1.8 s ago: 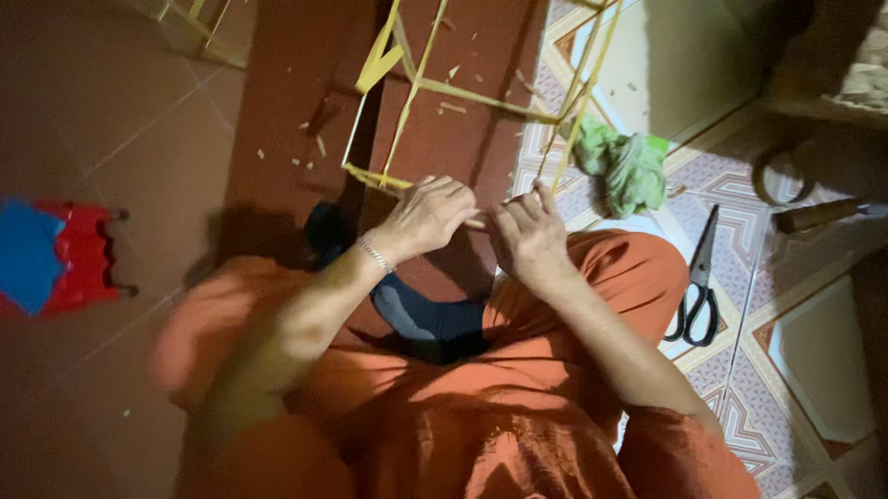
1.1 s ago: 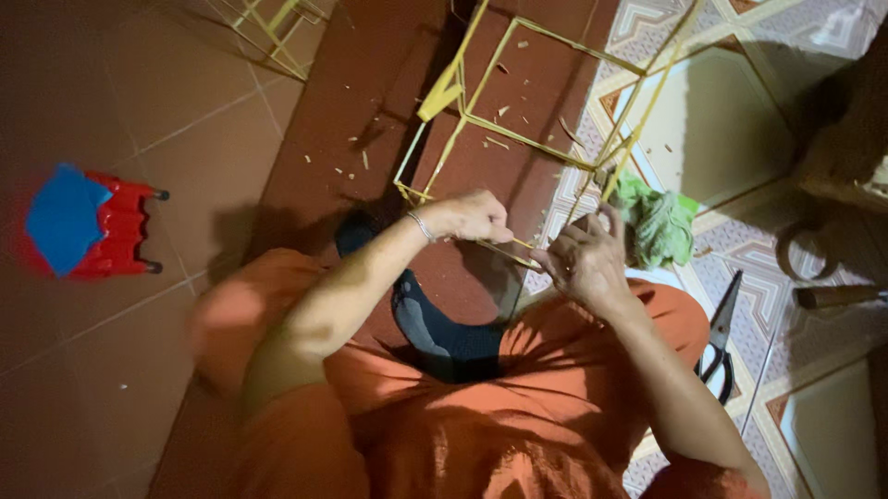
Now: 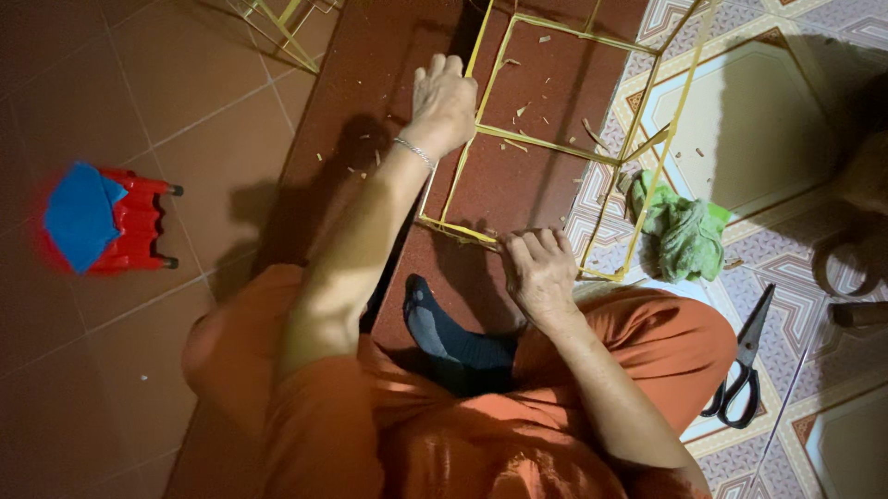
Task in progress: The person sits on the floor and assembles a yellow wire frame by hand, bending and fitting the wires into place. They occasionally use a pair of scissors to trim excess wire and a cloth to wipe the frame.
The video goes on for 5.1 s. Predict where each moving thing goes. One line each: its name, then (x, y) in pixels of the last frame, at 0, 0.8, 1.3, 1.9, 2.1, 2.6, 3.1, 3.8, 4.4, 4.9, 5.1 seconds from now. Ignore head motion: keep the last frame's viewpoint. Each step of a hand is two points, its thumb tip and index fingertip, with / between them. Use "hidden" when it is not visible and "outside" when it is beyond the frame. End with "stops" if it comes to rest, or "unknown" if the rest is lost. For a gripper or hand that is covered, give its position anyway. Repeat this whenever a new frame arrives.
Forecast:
left hand: (458, 116)/(463, 119) (427, 168)/(423, 165) (429, 201)/(426, 197) (424, 200)/(422, 197) (420, 206)/(421, 204) (421, 157)/(425, 155) (437, 188)/(438, 188) (432, 193)/(431, 191) (451, 134)/(448, 139) (454, 133)/(448, 147) (456, 130)/(435, 150)

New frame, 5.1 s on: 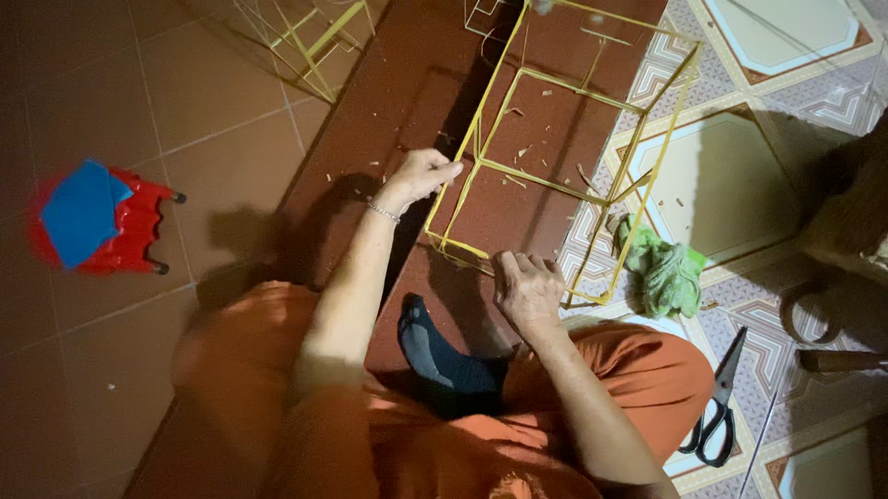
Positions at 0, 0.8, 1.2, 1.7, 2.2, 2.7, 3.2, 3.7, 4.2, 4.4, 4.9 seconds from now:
yellow box-shaped wire frame: (558, 147) (561, 151) (556, 158) (552, 163) (556, 184) (549, 202) (572, 215) (641, 192) (682, 117) (666, 96) (648, 77)
left hand: (462, 166)/(441, 182) (457, 144)/(462, 145) (459, 155)/(455, 163) (453, 169)/(446, 180) (453, 175)/(440, 183) (442, 184)/(447, 213) (442, 237)/(456, 251) (504, 180)/(547, 193) (516, 259)/(533, 261) (511, 235)/(535, 241) (513, 237)/(521, 225)
right hand: (499, 267)/(503, 265) (487, 275)/(500, 266) (495, 275)/(494, 258) (521, 299)/(524, 282) (601, 307)/(596, 295) (598, 315)/(597, 308) (700, 289)/(702, 278) (770, 299)/(763, 283) outside/(879, 156) outside (882, 107)/outside

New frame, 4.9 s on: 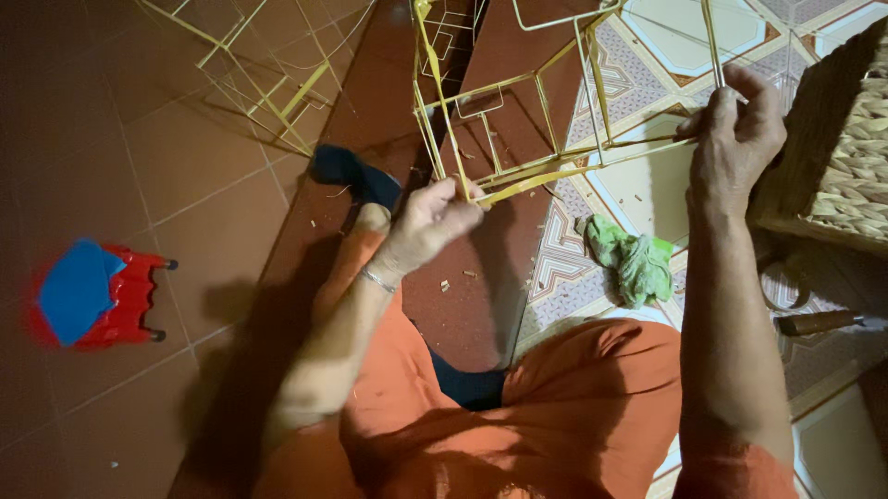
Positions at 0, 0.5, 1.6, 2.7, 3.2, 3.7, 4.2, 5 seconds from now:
yellow box-shaped wire frame: (558, 86) (562, 81) (563, 75) (562, 68) (546, 69) (555, 76) (542, 77) (536, 81)
left hand: (476, 212)/(482, 204) (476, 196)/(461, 182) (476, 200)/(476, 197) (488, 190)/(486, 180) (469, 180)/(464, 180) (503, 187)/(500, 163) (489, 171)/(482, 178) (550, 158)/(539, 160)
right hand: (723, 96)/(725, 79) (727, 93)/(727, 75) (721, 88)/(721, 75) (506, 187)/(534, 178) (495, 165)/(524, 170) (493, 153)/(519, 168) (612, 143)/(614, 121) (586, 155)/(603, 122)

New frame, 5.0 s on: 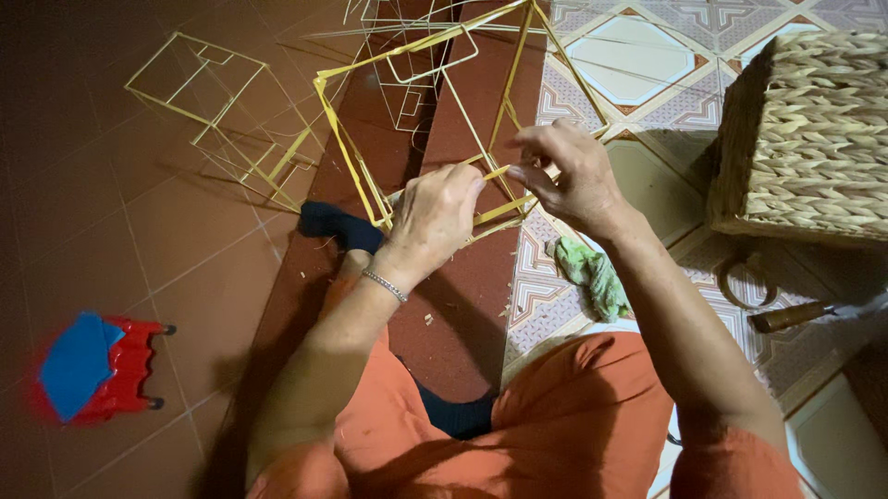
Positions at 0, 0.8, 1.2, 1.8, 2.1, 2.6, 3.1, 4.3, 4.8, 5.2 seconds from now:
yellow box-shaped wire frame: (455, 118) (467, 133) (465, 130) (451, 147) (445, 143) (449, 153) (443, 156) (444, 174) stops
left hand: (479, 180)/(471, 183) (491, 202)/(475, 214) (490, 200)/(479, 207) (480, 185)/(456, 201) (464, 171)/(441, 193) (458, 157)/(444, 157) (470, 232)/(473, 218) (460, 241)/(459, 240) (474, 242)/(468, 252) (479, 242)/(467, 251)
right hand: (510, 173)/(517, 144) (584, 167)/(568, 156) (616, 151)/(588, 143) (638, 147)/(587, 176) (577, 188)/(580, 168) (540, 196)/(545, 184) (537, 211)/(536, 204) (524, 219)/(516, 219) (527, 219)/(518, 220) (538, 216)/(525, 224)

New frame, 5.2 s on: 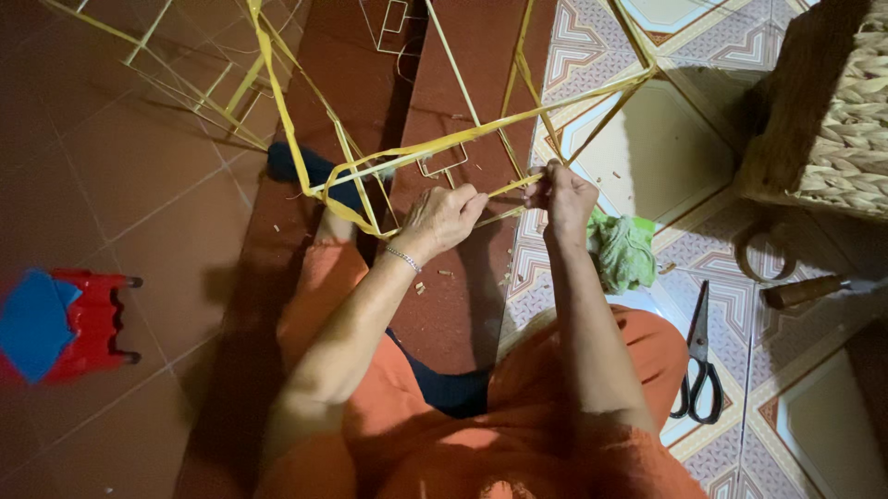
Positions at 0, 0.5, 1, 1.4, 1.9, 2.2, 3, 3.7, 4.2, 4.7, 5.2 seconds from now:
yellow box-shaped wire frame: (451, 108) (417, 104) (353, 106) (320, 122) (325, 132) (372, 139) (445, 179) (439, 179) (440, 179) (438, 175) (445, 167)
left hand: (486, 195)/(471, 204) (467, 201)/(448, 212) (473, 213)/(473, 200) (455, 223)/(435, 229) (397, 244)/(375, 262) (383, 224)/(360, 231) (417, 230)/(403, 230) (407, 217)/(392, 217) (415, 227)/(394, 225) (413, 231)/(392, 221) (453, 216)/(447, 206)
right hand: (555, 163)/(538, 172) (553, 192)/(550, 185) (491, 222)/(487, 221) (461, 234)/(464, 218) (481, 152)/(470, 149) (518, 165)/(510, 171) (568, 220)/(566, 224) (564, 263)/(579, 270) (565, 225)/(574, 202) (524, 184)/(534, 172) (525, 169)/(536, 172)

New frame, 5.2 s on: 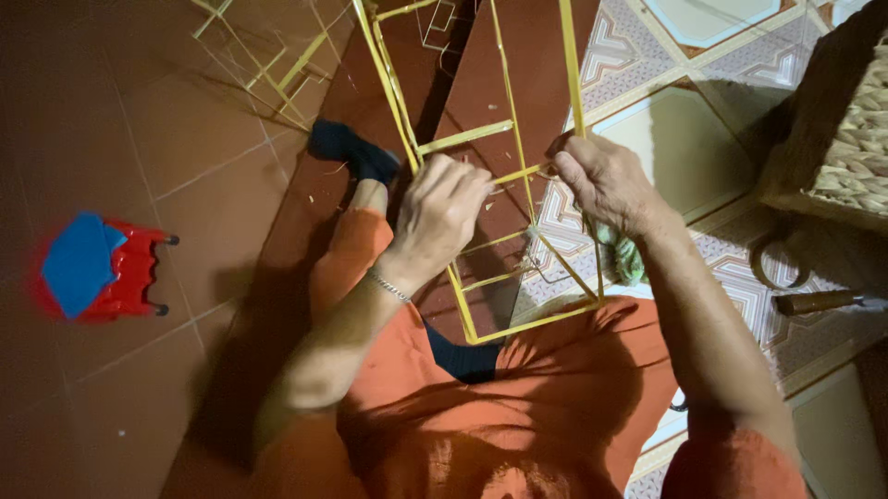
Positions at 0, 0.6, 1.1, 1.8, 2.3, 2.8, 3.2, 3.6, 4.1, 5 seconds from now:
yellow box-shaped wire frame: (483, 150) (477, 142) (487, 149) (486, 148) (487, 153) (482, 142) (480, 141) (480, 139) (478, 143) (471, 136)
left hand: (486, 193)/(483, 183) (502, 191)/(481, 199) (518, 201)/(491, 213) (516, 201)/(492, 213) (516, 208)/(493, 218) (517, 198)/(496, 202) (514, 193)/(490, 202) (513, 192)/(485, 202) (500, 195)/(507, 172) (539, 173)/(552, 157)
right hand: (554, 161)/(563, 166) (566, 126)/(582, 120) (558, 71)/(571, 75) (574, 12)/(565, 31) outside outside (574, 98)/(562, 113) (582, 127)/(579, 140) (583, 128)/(581, 161) (575, 161)/(560, 174)

